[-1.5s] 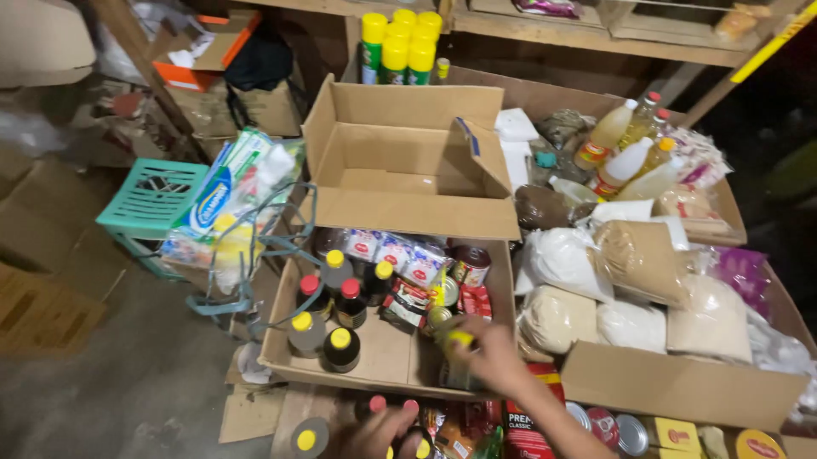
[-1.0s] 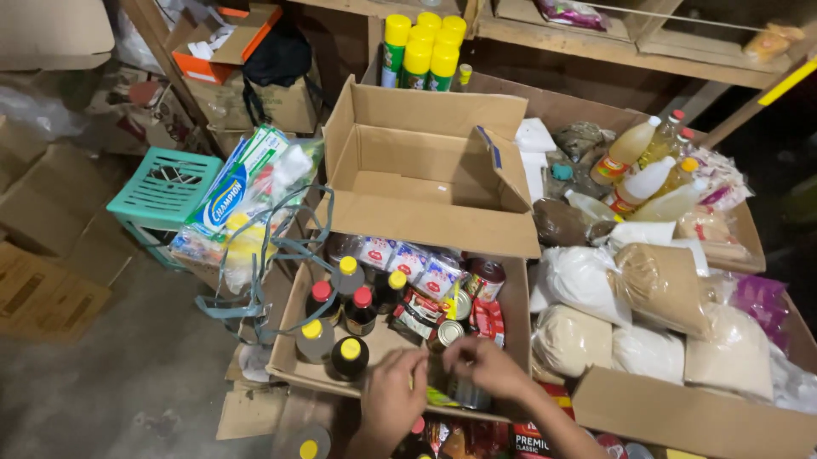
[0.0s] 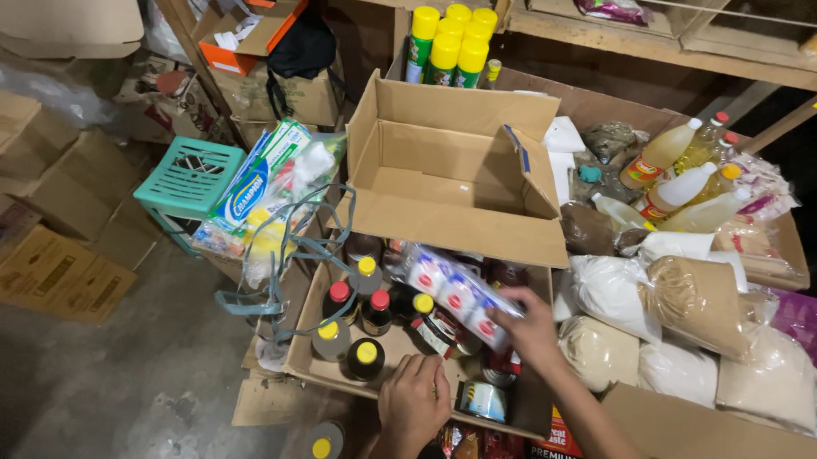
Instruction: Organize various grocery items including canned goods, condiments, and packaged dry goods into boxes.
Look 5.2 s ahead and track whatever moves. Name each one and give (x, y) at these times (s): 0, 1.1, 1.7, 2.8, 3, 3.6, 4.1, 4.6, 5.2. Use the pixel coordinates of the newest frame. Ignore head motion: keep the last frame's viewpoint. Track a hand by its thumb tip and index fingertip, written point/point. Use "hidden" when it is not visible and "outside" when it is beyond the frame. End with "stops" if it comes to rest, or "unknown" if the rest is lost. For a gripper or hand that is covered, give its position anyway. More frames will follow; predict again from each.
white and blue multipack: (457, 293) (453, 390) (462, 385) stops
red pull-tab can: (508, 275) (508, 275) (503, 288) (575, 381) outside outside outside outside outside
left hand: (441, 370)/(439, 365) (438, 374)/(438, 361) (440, 376)/(439, 366) (438, 379)/(438, 372) (448, 401)/(451, 390) outside outside outside outside
right hand: (492, 311)/(500, 296) (486, 403)/(490, 390) (502, 310)/(507, 282) (579, 396)/(599, 376) outside/(598, 447) outside outside outside outside

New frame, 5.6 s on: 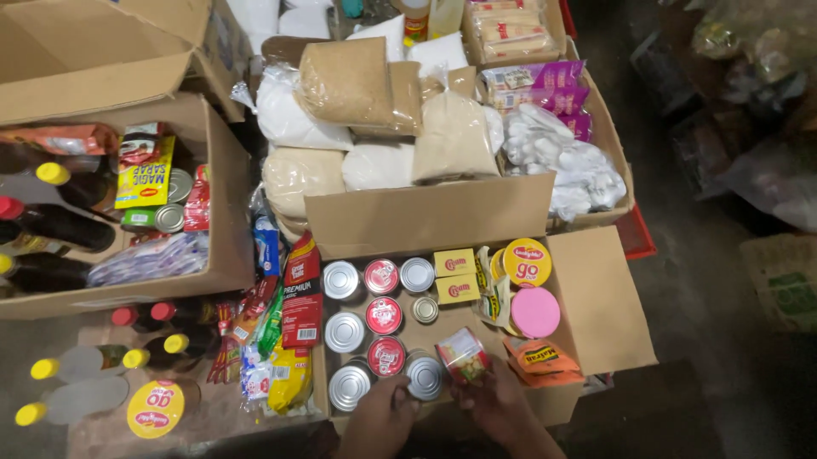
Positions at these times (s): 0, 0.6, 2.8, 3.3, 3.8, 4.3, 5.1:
red pull-tab can: (465, 358) (464, 345) (385, 414) (402, 410) (415, 379) (418, 353) (420, 349)
tall can with silver lid: (424, 377) (424, 377) (444, 367) (472, 352) stops
left hand: (414, 403)/(405, 383) (352, 407)/(350, 397) (380, 434)/(376, 408) (400, 424)/(394, 400) (411, 380)/(415, 387) (394, 427)/(389, 416) (408, 409)/(403, 394)
right hand: (481, 363)/(465, 360) (479, 341)/(469, 334) (457, 369)/(424, 348) (477, 353)/(470, 330) (413, 409)/(414, 351) (422, 366)/(422, 333) (479, 362)/(483, 348)

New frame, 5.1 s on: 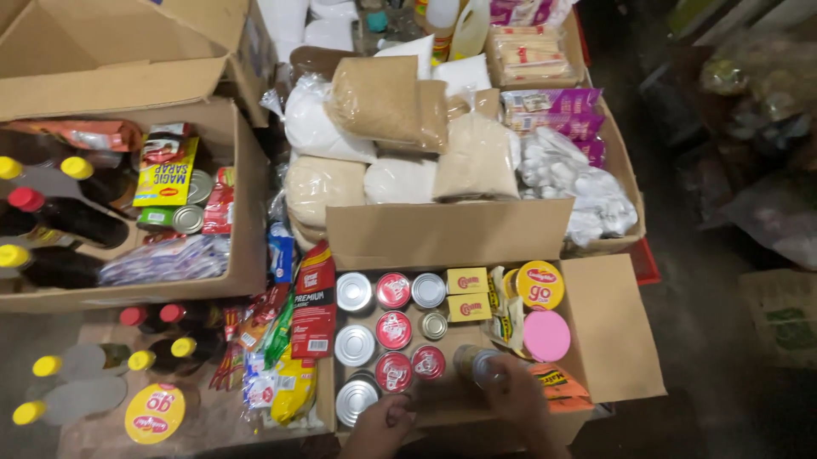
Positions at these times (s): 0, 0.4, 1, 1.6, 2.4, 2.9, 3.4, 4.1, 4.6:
cream spouted pouch: (504, 312) (495, 295) (429, 305) (307, 284) (318, 290) stops
yellow instant noodle cup: (539, 286) (539, 286) (539, 286) (539, 286) (530, 279) (419, 324) (306, 249) (277, 227) (277, 227)
yellow instant noodle cup: (512, 283) (512, 283) (512, 283) (512, 283) (510, 282) (509, 281) (509, 283) (351, 267) (312, 265)
left hand: (414, 419)/(408, 403) (430, 427)/(420, 406) (359, 377)/(369, 372) (293, 303)/(287, 289) (443, 351)/(429, 307) (439, 354)/(400, 291) (330, 259)/(269, 227) (301, 295)/(261, 271) (320, 291)/(280, 261)
right hand: (487, 375)/(491, 361) (487, 300)/(506, 287) (440, 298)/(444, 288) (387, 325)/(392, 300) (521, 305)/(539, 277) (500, 295)/(513, 272) (493, 294)/(525, 268) (358, 280)/(363, 249) (373, 293)/(380, 263)

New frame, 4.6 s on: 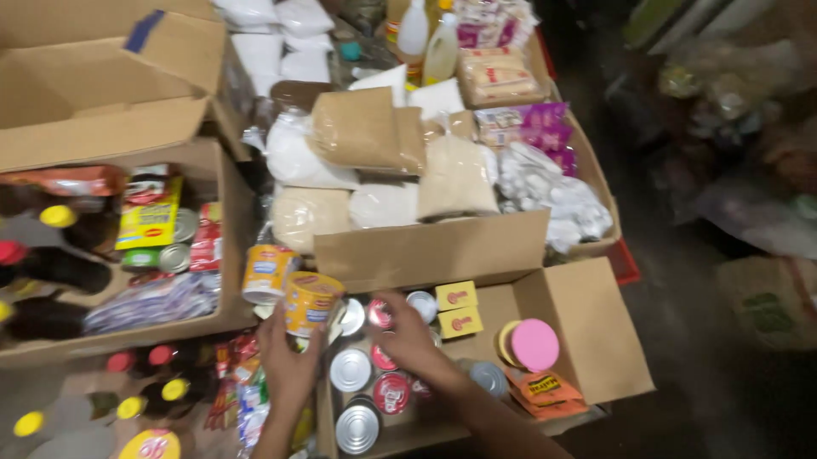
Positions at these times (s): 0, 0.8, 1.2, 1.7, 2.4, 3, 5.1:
jar with pink lid: (535, 344) (519, 338) (528, 330) (480, 374) outside (223, 455) (232, 428)
jar with pale yellow lid: (508, 342) (508, 342) (508, 342) (508, 342) (506, 339) (345, 416) (207, 450)
left hand: (320, 330)/(278, 303) (308, 345)/(267, 317) (311, 359)/(252, 329) (450, 398)/(429, 353) outside (226, 458)/(226, 451) unknown
right hand: (374, 328)/(379, 297) (515, 356)/(522, 309) (525, 355)/(543, 301) (480, 395)/(481, 328) (511, 361)/(502, 312) (353, 433)/(343, 376) (461, 304)/(492, 284)

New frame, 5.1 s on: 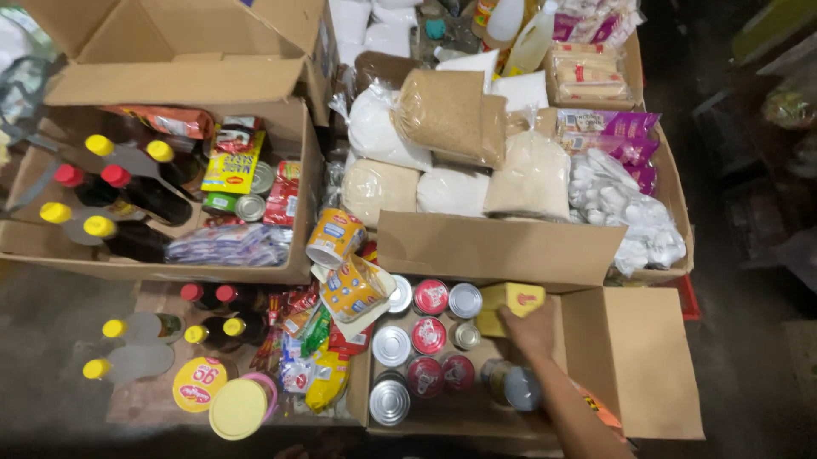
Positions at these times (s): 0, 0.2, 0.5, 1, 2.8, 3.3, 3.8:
tall can with silver lid: (514, 385) (514, 385) (514, 385) (514, 385) (514, 385) (508, 365) (518, 359)
pair of yellow cartons: (511, 307) (530, 318) (466, 332) (130, 441) hidden hidden (169, 384)
right hand: (504, 309)/(539, 293) (524, 324)/(561, 303) (475, 352)/(515, 302) outside/(85, 403) (388, 358)/(398, 341) (498, 383)/(530, 345) (519, 383)/(529, 341)

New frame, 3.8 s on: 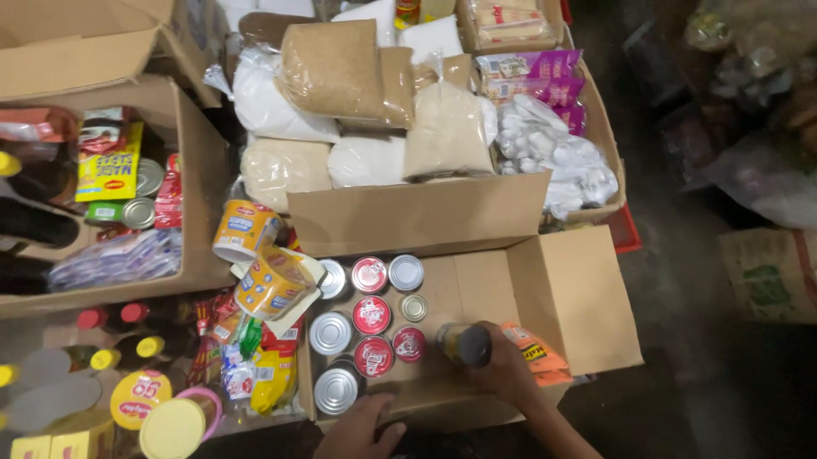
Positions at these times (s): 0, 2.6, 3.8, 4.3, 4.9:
green-label pineapple can: (105, 212) (50, 322) (291, 350) (389, 361) (479, 275)
yellow-green pineapple can: (147, 176) (146, 191) (368, 347) (497, 353) (499, 272)
left hand: (401, 429)/(390, 395) (45, 346)/(73, 323) (274, 399)/(290, 344) (397, 365)/(396, 322) (482, 296)/(472, 256)
right hand: (467, 369)/(475, 325) (90, 209)/(118, 171) (374, 325)/(348, 318) (497, 347)/(511, 318) (506, 280)/(501, 258)

